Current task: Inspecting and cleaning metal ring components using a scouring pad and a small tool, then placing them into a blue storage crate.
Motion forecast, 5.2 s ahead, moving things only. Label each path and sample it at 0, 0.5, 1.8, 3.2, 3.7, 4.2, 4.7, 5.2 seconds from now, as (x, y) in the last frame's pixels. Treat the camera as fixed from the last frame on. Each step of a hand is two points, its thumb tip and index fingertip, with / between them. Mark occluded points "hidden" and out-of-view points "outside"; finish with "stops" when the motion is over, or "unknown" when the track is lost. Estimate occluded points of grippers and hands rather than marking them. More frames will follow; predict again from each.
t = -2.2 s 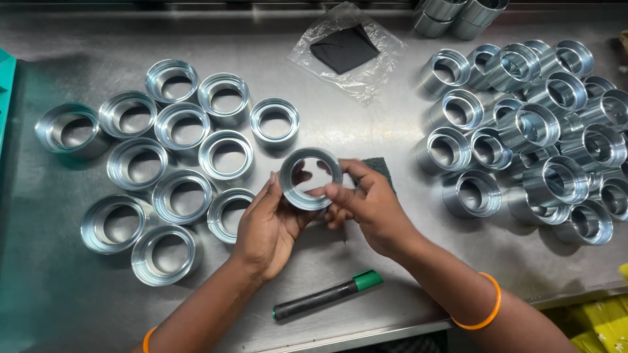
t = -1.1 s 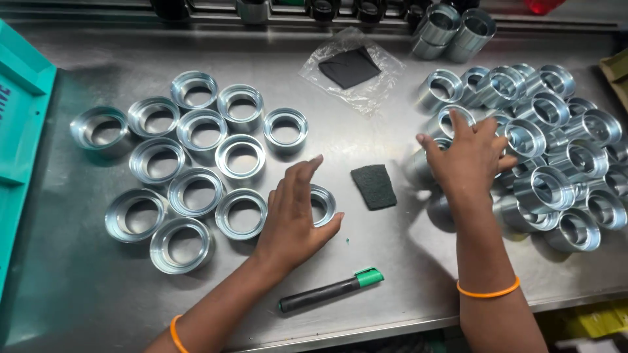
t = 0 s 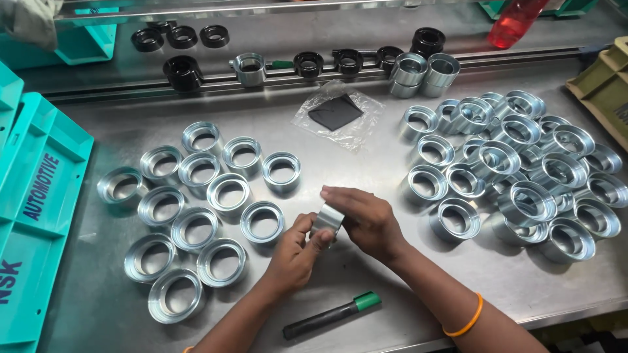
silver metal ring: (328, 222) (337, 217) (297, 224) (279, 231) stops
silver metal ring: (426, 184) (426, 184) (426, 184) (340, 231) (340, 232) (315, 215) (306, 232) (323, 243)
left hand: (330, 234)/(330, 236) (344, 248)/(339, 230) (266, 202)/(310, 200) (348, 257)/(337, 238) (350, 260)/(342, 237) (282, 209)/(309, 210) (264, 211)/(306, 203) (314, 232)/(307, 193)
right hand: (342, 214)/(323, 195) (337, 218)/(322, 199) (316, 245)/(310, 217) (333, 227)/(322, 220) (334, 230)/(322, 204) (336, 216)/(325, 207) (332, 239)/(325, 222) (371, 236)/(366, 252)

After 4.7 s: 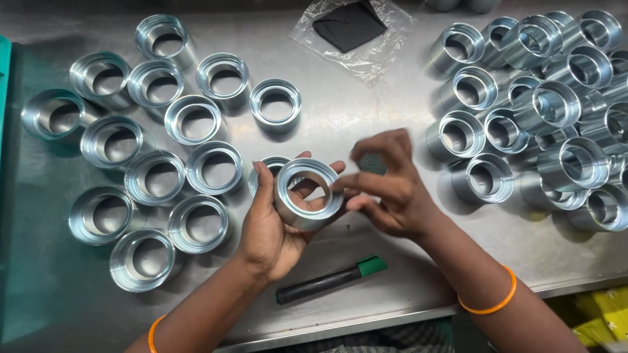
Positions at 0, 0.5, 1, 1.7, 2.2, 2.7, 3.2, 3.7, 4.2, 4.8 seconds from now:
silver metal ring: (214, 169) (214, 169) (214, 169) (214, 169) (214, 169) (214, 169) (214, 169) (214, 169) (214, 169) (177, 193)
silver metal ring: (269, 177) (269, 177) (269, 177) (269, 177) (269, 177) (269, 177) (269, 177) (269, 177) (269, 177) (207, 247)
silver metal ring: (308, 193) (347, 221) (341, 179) (271, 159) stops
silver metal ring: (458, 136) (458, 136) (459, 132) (377, 182) (369, 190) (346, 172) (316, 189) (320, 207) (298, 182) (253, 166)
dark green scouring pad: (371, 163) (371, 163) (371, 163) (371, 163) (371, 163) (371, 163) (371, 163) (372, 166) (373, 170) (362, 191)
silver metal ring: (198, 224) (198, 224) (198, 224) (198, 224) (198, 224) (198, 224) (198, 224) (198, 224) (198, 224) (144, 269)
silver metal ring: (142, 260) (142, 260) (142, 260) (142, 260) (142, 260) (142, 260) (142, 260) (142, 260) (142, 260) (103, 305)
silver metal ring: (155, 177) (155, 177) (155, 177) (155, 177) (155, 177) (155, 177) (155, 177) (155, 177) (155, 177) (118, 208)
silver metal ring: (193, 120) (193, 120) (193, 120) (193, 120) (193, 120) (193, 120) (193, 120) (193, 120) (193, 120) (176, 134)
left hand: (252, 165)/(309, 152) (324, 208)/(312, 139) (343, 174)/(335, 133) (373, 216)/(370, 193) (377, 233)/(371, 203) (311, 172)/(337, 167) (266, 160)/(326, 146) (319, 200)/(280, 122) (324, 185)/(297, 149) (280, 162)/(261, 143)
right hand: (345, 209)/(336, 183) (416, 231)/(388, 230) (422, 140)/(426, 114) (370, 173)/(356, 149) (355, 190)/(347, 158) (362, 178)/(350, 154) (350, 216)/(346, 187) (385, 255)/(353, 231) (360, 160)/(363, 145) (345, 198)/(342, 187)

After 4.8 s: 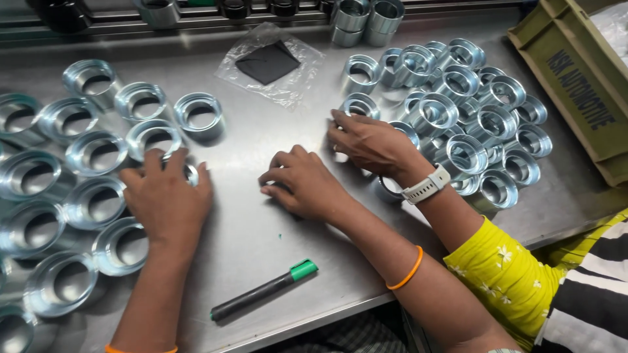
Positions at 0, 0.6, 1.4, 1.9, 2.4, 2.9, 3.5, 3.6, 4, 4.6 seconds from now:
silver metal ring: (96, 204) (52, 234) stops
silver metal ring: (126, 247) (126, 248) (103, 271) stops
silver metal ring: (179, 177) (147, 181) (128, 203) stops
silver metal ring: (358, 110) (358, 110) (342, 120) (276, 160) (269, 165) (269, 170) (272, 174) (272, 173) (266, 173) (265, 171)
dark green scouring pad: (286, 191) (294, 224) stops
silver metal ring: (61, 284) (35, 312) stops
silver metal ring: (12, 330) hidden hidden hidden hidden outside outside outside hidden hidden
silver metal ring: (31, 227) hidden hidden hidden hidden outside stops
silver metal ring: (97, 154) (69, 172) stops
silver metal ring: (25, 174) hidden hidden (3, 200) stops
left hand: (203, 170)/(183, 154) (202, 176)/(191, 175) (255, 193)/(254, 177) (275, 204)/(239, 158) (266, 195)/(243, 154) (273, 201)/(239, 160) (274, 206)/(241, 166) (275, 206)/(242, 168) (268, 205)/(239, 164) (267, 200)/(242, 162)
right hand: (264, 193)/(262, 185) (296, 168)/(293, 149) (295, 169)/(314, 129) (285, 162)/(293, 138) (251, 190)/(258, 146) (282, 150)/(272, 144) (270, 80)/(265, 66) (269, 77)/(263, 67) (268, 165)/(253, 139) (253, 192)/(235, 171)

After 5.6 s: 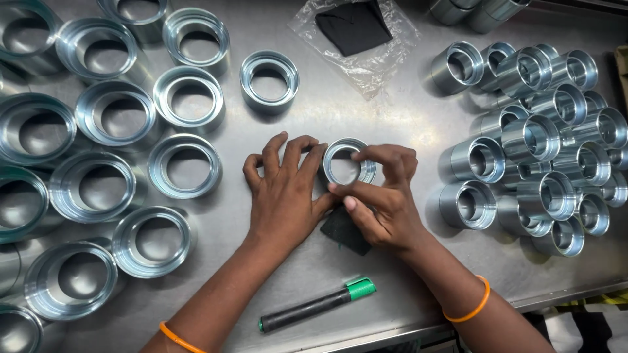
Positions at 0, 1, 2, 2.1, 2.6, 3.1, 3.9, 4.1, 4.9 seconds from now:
silver metal ring: (348, 165) (351, 164) (352, 162) (352, 162) (350, 167) (370, 175) (360, 206) (375, 211) (387, 204)
left hand: (342, 200)/(321, 151) (344, 202)/(323, 153) (352, 204)/(324, 149) (351, 204)/(324, 150) (340, 203)/(326, 150) (363, 219)/(351, 148) (364, 224)/(347, 209) (378, 230)/(379, 224) (397, 243)/(392, 224)
right hand: (347, 201)/(333, 184) (347, 185)/(335, 166) (404, 169)/(389, 147) (402, 167)/(400, 124) (349, 205)/(384, 123) (363, 217)/(421, 136) (392, 232)/(353, 201) (371, 194)/(359, 169) (380, 187)/(374, 164)

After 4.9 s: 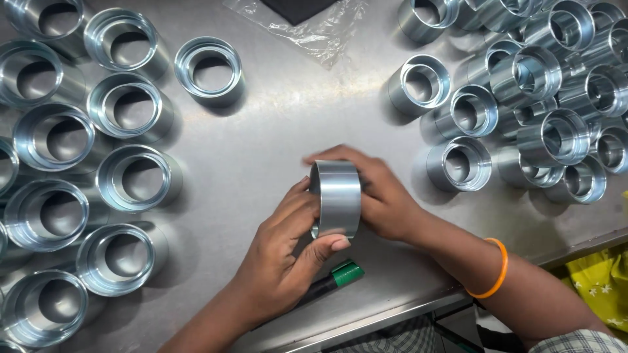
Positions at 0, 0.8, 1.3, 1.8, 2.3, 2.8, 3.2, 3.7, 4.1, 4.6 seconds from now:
silver metal ring: (336, 200) (323, 234) (292, 184) (306, 190) (299, 189) (272, 178) (267, 186) (275, 188) (274, 190) (261, 176)
left hand: (347, 243)/(347, 220) (334, 274)/(332, 247) (308, 235)/(311, 196) (317, 243)/(314, 218) (313, 241)/(308, 210) (255, 206)/(293, 190) (232, 192)/(282, 204) (242, 202)/(275, 220) (251, 192)/(282, 213) (242, 193)/(283, 189)
right hand: (326, 181)/(317, 156) (286, 183)/(285, 183) (325, 134)/(274, 164) (295, 183)/(286, 180) (297, 181)/(282, 144) (292, 193)/(279, 223) (285, 205)/(275, 245) (285, 195)/(284, 207) (286, 198)/(275, 187) (283, 171)/(280, 151)

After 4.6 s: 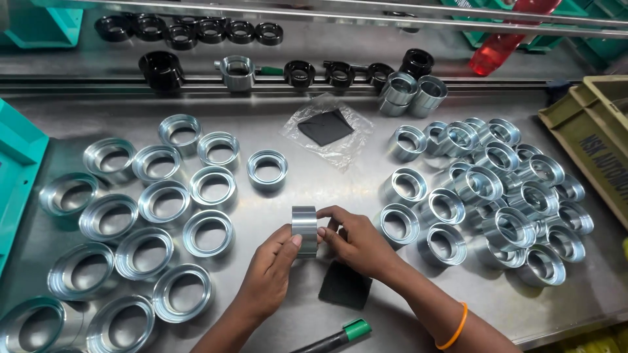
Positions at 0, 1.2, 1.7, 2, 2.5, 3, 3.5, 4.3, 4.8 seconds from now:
silver metal ring: (304, 231) (291, 224) (293, 227) (291, 228) (295, 230) (298, 229) (298, 229) (299, 221) (287, 231)
left hand: (297, 235)/(320, 238) (288, 230)/(304, 237) (287, 230)/(298, 230) (287, 233)/(301, 232) (286, 229)/(304, 235) (293, 230)/(310, 239) (296, 229)/(308, 242) (287, 230)/(309, 229) (283, 227)/(303, 234)
right hand: (318, 231)/(315, 220) (313, 249)/(310, 235) (313, 252)/(309, 236) (312, 251)/(310, 236) (314, 251)/(312, 236) (315, 252)/(315, 236) (314, 254)/(317, 237) (320, 248)/(315, 232) (332, 179)/(327, 172)

